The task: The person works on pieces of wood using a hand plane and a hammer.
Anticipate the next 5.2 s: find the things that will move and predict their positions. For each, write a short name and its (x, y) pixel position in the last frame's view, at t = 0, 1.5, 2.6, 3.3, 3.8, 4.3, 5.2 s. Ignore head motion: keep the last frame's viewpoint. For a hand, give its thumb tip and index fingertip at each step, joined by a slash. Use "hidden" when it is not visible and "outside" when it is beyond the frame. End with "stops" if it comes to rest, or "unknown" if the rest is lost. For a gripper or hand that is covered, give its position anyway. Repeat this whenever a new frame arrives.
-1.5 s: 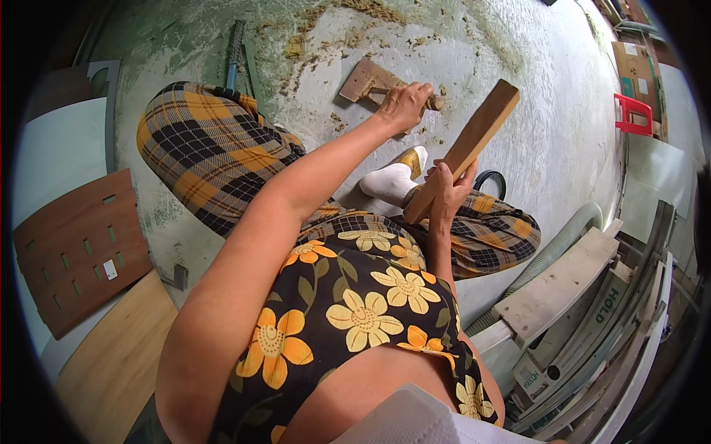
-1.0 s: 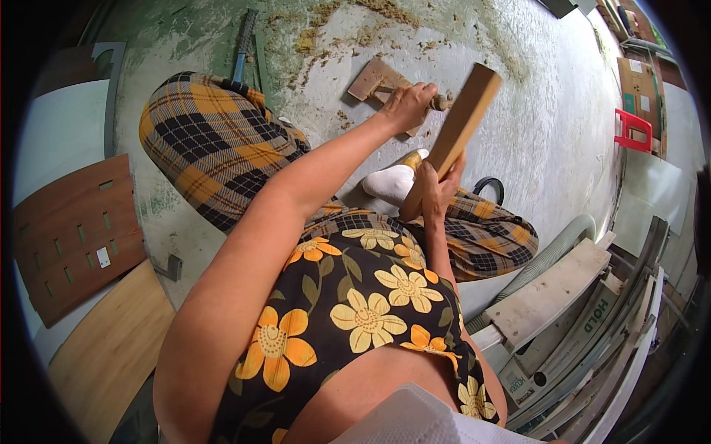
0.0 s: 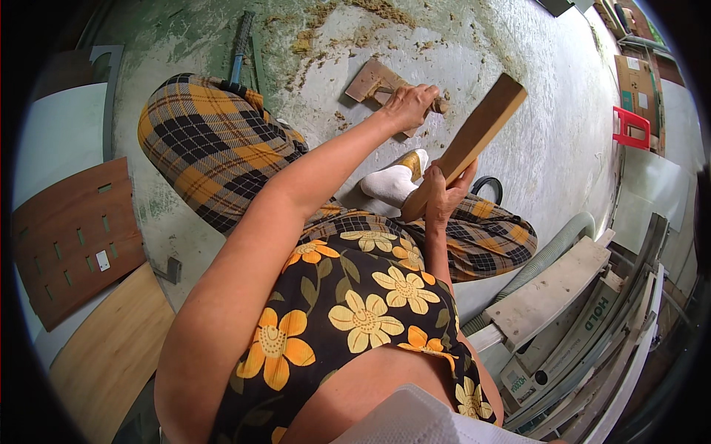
long wooden block mallet: (467, 142) (461, 140) (447, 140) (460, 142) (459, 143) (441, 142) (461, 145)
right hand: (432, 170)/(466, 150) (431, 168)/(461, 147) (422, 165)/(452, 145) (430, 167)/(461, 149) (430, 168)/(461, 150) (419, 165)/(449, 145) (431, 169)/(464, 152)

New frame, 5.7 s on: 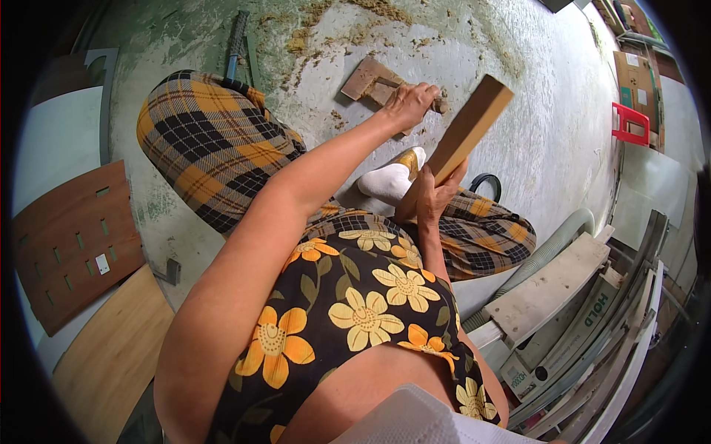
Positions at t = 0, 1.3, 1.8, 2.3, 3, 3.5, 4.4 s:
long wooden block mallet: (458, 143) (460, 139) (472, 148) (439, 139) (460, 144) (448, 138) (463, 145)

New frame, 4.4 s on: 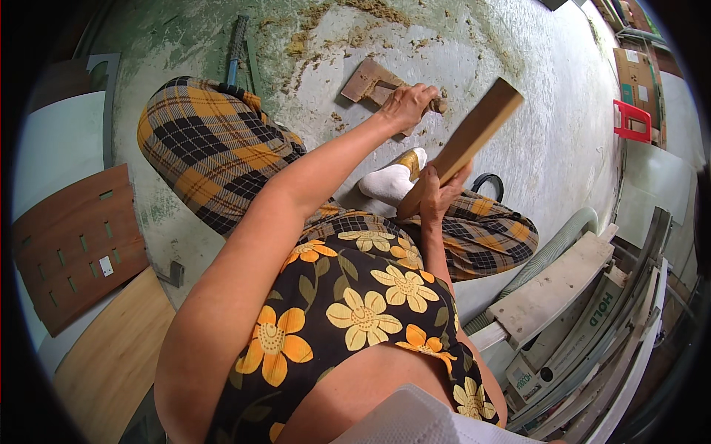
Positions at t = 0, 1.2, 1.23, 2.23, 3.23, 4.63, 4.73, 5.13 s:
long wooden block mallet: (463, 144) (439, 143) (441, 144) (459, 142) (475, 147) stops
wooden-handled chisel: (417, 98) (409, 100) (411, 100) (369, 44) (390, 71) (391, 76) (393, 74) (398, 73)
left hand: (422, 103)/(433, 93) (422, 108)/(433, 103) (422, 108)/(432, 104) (383, 42)/(370, 34) (398, 70)/(390, 61) (384, 80)/(400, 72) (385, 78)/(400, 70) (395, 79)/(407, 69)
right hand: (427, 167)/(459, 149) (420, 165)/(450, 147) (421, 166)/(450, 148) (438, 160)/(465, 146) (455, 164)/(477, 147) stops

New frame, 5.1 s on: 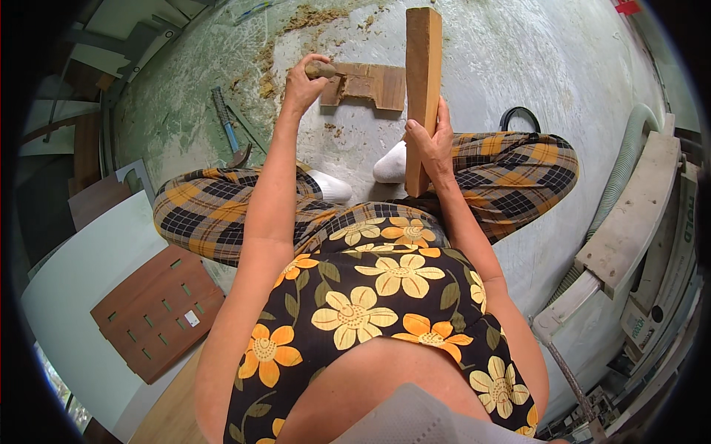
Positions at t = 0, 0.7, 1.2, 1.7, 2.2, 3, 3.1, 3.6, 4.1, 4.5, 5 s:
left hand: (323, 78)/(328, 62) (327, 78)/(330, 63) (323, 81)/(327, 67) (319, 75)/(321, 63) (323, 76)/(322, 65) (324, 77)/(317, 69) (325, 78)/(317, 70) (324, 73)/(313, 66) (322, 71)/(309, 69) stops

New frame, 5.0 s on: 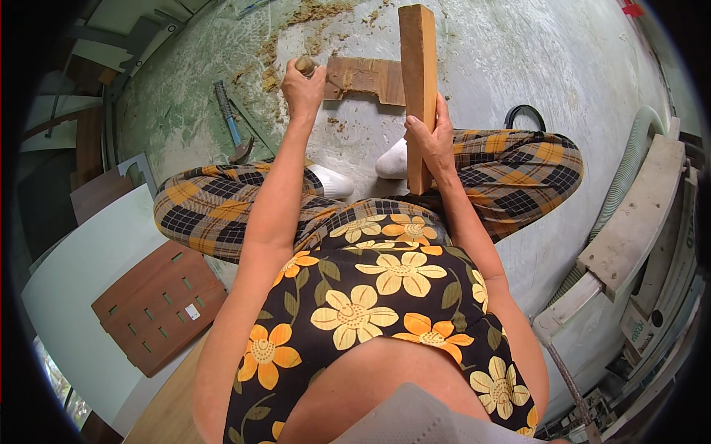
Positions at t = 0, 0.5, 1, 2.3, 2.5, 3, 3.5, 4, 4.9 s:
long wooden block mallet: (419, 94) (419, 94) (421, 95) (415, 102) (410, 110) (414, 122) (410, 116) (409, 114) (397, 89)
wooden-handled chisel: (315, 72) (317, 73) (320, 68) (325, 82) (332, 86) (339, 86) (329, 72) (312, 65) (312, 62)
left hand: (321, 66)/(308, 65) (324, 66)/(310, 65) (328, 63)/(311, 60) (331, 73)/(317, 71) (336, 79)/(323, 73) (342, 78)/(330, 76) (333, 65)/(320, 62) (314, 55)/(295, 56) (323, 55)/(309, 53)
right hand: (408, 119)/(425, 92) (408, 120)/(424, 92) (409, 121)/(425, 92) (406, 118)/(416, 100) (402, 122)/(410, 107) (407, 116)/(410, 123) (400, 111)/(406, 114) (400, 114)/(407, 115) (389, 101)/(402, 78)

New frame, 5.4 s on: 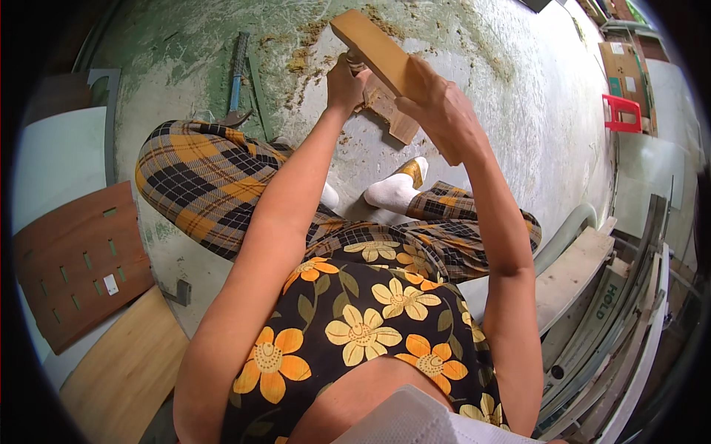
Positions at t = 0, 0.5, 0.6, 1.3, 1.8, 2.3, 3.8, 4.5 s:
long wooden block mallet: (398, 75) (405, 75) (403, 74) (397, 72) (389, 84) (410, 73) (476, 137) (485, 147)
wooden-handled chisel: (354, 69) (360, 68) (353, 66) (356, 68) (356, 73) (358, 68) (406, 117) (400, 111)
left hand: (372, 70)/(358, 60) (371, 69)/(359, 59) (369, 71)/(356, 62) (369, 66)/(358, 57) (368, 69)/(358, 60) (371, 70)/(357, 59) (418, 120)/(425, 110) (409, 114)/(416, 103)
right hand: (401, 99)/(417, 58) (404, 107)/(424, 65) (406, 108)/(426, 67) (394, 108)/(414, 65) (391, 109)/(412, 68) (400, 99)/(426, 59) (454, 169)/(481, 141) (451, 182)/(483, 154)

